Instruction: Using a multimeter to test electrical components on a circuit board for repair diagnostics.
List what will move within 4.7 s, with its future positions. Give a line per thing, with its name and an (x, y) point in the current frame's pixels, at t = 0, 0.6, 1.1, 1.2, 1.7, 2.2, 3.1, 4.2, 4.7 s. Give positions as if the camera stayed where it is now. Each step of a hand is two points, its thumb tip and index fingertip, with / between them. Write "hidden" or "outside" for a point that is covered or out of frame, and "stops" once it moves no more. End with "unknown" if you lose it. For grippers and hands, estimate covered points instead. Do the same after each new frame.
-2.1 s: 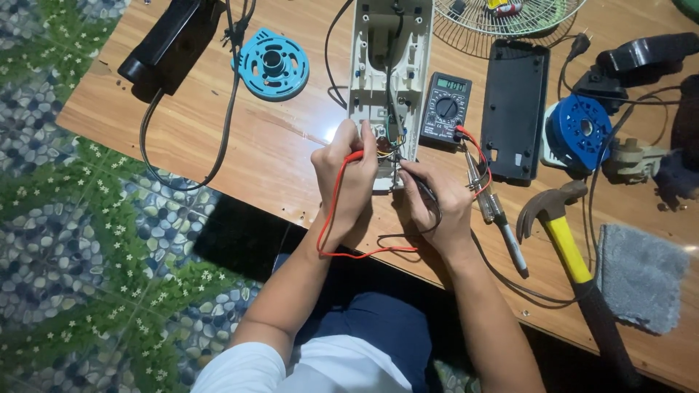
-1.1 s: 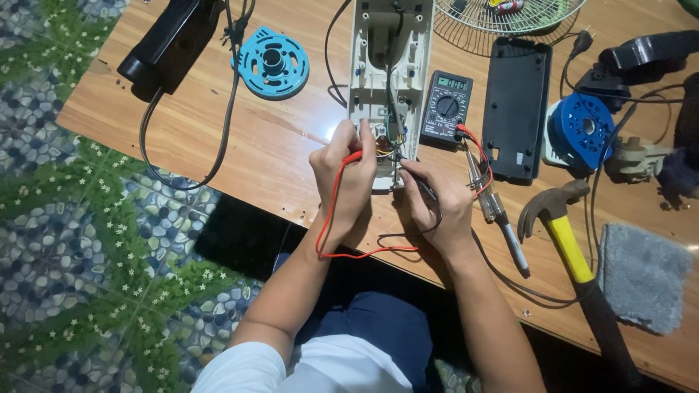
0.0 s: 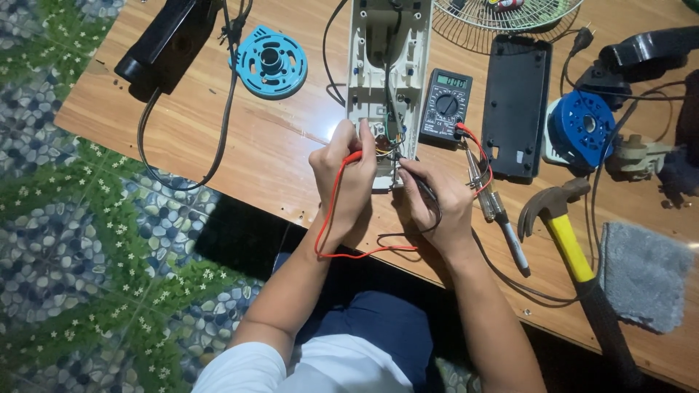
red multimeter probe: (353, 157) (352, 153) (350, 148) stops
black multimeter probe: (422, 184) (421, 186) (416, 190) stops
left hand: (365, 123)/(359, 157) (362, 117)/(356, 153) (362, 113)/(355, 147) stops
right hand: (401, 173)/(401, 166) (401, 174)/(402, 168) (395, 178)/(393, 172) (393, 179)/(391, 173) (394, 180)/(389, 174) (389, 183)/(384, 178) stops

